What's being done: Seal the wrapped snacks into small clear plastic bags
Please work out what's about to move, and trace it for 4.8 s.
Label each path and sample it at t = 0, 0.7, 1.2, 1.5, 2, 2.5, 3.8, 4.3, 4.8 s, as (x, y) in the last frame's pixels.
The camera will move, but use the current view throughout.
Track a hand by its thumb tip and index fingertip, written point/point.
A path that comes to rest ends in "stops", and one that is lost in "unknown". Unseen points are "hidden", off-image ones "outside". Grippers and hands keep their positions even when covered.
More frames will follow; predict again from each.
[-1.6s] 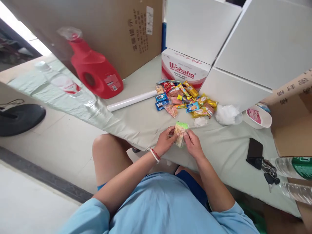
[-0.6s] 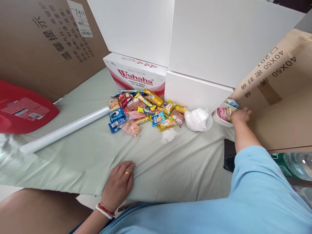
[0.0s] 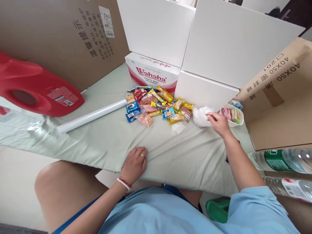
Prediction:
small clear plastic bag: (178, 129) (163, 158) (156, 159) (155, 157) (174, 153) (172, 158) (151, 175) (160, 165) (161, 140)
left hand: (145, 156)/(150, 152) (156, 158)/(159, 154) (142, 157)/(143, 160) (145, 157)/(146, 160) (142, 155)/(140, 156) (150, 162)/(147, 162) (131, 157)/(135, 156) (131, 161)/(132, 162) (133, 141)/(131, 144)
right hand: (208, 116)/(205, 115) (164, 164)/(163, 164) (169, 152)/(174, 152) (152, 167)/(156, 159) (178, 155)/(180, 155) (177, 156)/(179, 157) (168, 175)/(165, 156) (175, 158)/(177, 159) (188, 132)/(189, 131)

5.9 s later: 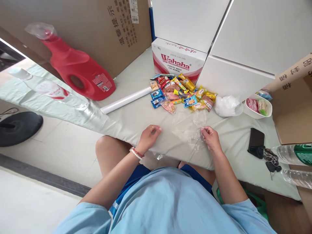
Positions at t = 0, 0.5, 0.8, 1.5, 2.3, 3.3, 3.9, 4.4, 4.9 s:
small clear plastic bag: (190, 131) (188, 130) (187, 138) (190, 136) (172, 140) stops
pink snack packets: (169, 107) (169, 107) (169, 107) (169, 107) (169, 107) (166, 107) (181, 117) (183, 127) (186, 137)
narrow yellow snack bar: (177, 101) (177, 101) (177, 101) (177, 101) hidden hidden hidden (184, 115) (182, 122)
left hand: (161, 128)/(160, 132) (172, 114)/(171, 119) (170, 123)/(171, 121) (177, 126)/(178, 123) (174, 128)/(171, 117) stops
right hand: (201, 127)/(203, 130) (205, 132)/(205, 135) (205, 136)/(202, 133) (161, 148)/(157, 140) (170, 97)/(167, 92) (165, 112)/(170, 103) (180, 113)/(181, 116) (185, 130)/(184, 128) (189, 136)/(186, 136)

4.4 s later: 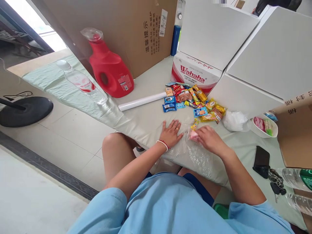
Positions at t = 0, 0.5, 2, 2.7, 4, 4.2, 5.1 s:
small clear plastic bag: (198, 152) (198, 152) (198, 152) (202, 146) (196, 144) (197, 145) (210, 152)
pink snack packets: (194, 135) (196, 145) (190, 143) (190, 143) (191, 141) (191, 140) (193, 144)
narrow yellow snack bar: (195, 124) (192, 130) (197, 109) stops
left hand: (183, 134)/(182, 124) (183, 133)/(183, 124) (177, 131)/(178, 122) (176, 134)/(174, 136) (176, 130)/(175, 132) (171, 128)/(174, 125) (188, 142)/(192, 140)
right hand: (196, 138)/(194, 136) (200, 144)/(196, 144) (203, 116)/(201, 113) (213, 151)/(209, 153) (189, 151)/(180, 145) (190, 150)/(180, 143) (197, 127)/(193, 130)

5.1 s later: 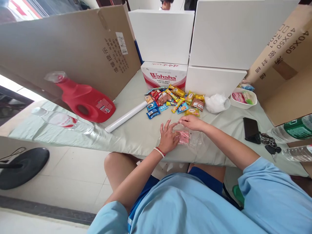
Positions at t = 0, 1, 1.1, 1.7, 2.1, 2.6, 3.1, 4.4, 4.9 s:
small clear plastic bag: (188, 138) (181, 134) (180, 135) (189, 135) (191, 133) (191, 134) (188, 132) (216, 128) (227, 109)
pink snack packets: (184, 138) (181, 133) (181, 133) (183, 133) (184, 131) (183, 132) (183, 131) (215, 128) (226, 109)
left hand: (177, 137)/(180, 135) (167, 134)/(162, 133) (165, 136)/(161, 137) (176, 135)/(181, 130) (183, 137)/(182, 131) (184, 137)/(186, 137) (183, 138)/(187, 136) (192, 153)/(201, 146) (172, 147)/(177, 142)
right hand: (179, 122)/(178, 125) (182, 143)/(172, 140) (182, 143)/(172, 140) (199, 142)/(194, 141) (203, 134)/(200, 134) (208, 124)/(205, 123) (197, 129)/(195, 129) (223, 128)/(225, 128) unknown

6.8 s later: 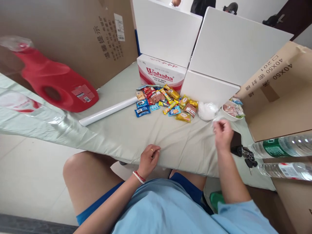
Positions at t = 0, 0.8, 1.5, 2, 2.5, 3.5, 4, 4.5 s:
small clear plastic bag: (216, 125) (173, 150) (173, 152) (158, 144) (156, 143) (156, 143) (157, 142) (162, 147)
left hand: (161, 150)/(163, 150) (163, 149)/(162, 154) (168, 152)/(165, 154) (152, 149)/(152, 150) stops
right hand: (208, 129)/(208, 129) (184, 151)/(185, 155) (189, 145)/(188, 146) unknown

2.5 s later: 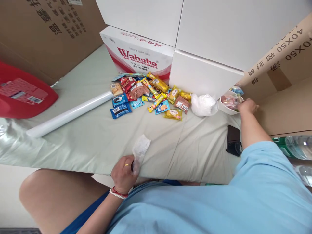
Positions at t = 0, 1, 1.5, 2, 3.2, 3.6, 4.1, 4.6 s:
green and yellow snack packet: (240, 101) (239, 101) (238, 101) (237, 109) stops
small clear plastic bag: (140, 150) (141, 149) (142, 149) (147, 155) (156, 157) (162, 163) (163, 159) (138, 168)
left hand: (135, 159)/(136, 160) (136, 159)/(137, 160) (136, 159)/(137, 161) (133, 160)/(134, 161) (150, 159)/(146, 158) (142, 160)/(140, 162) (129, 152)/(129, 157) (122, 148)/(117, 142)

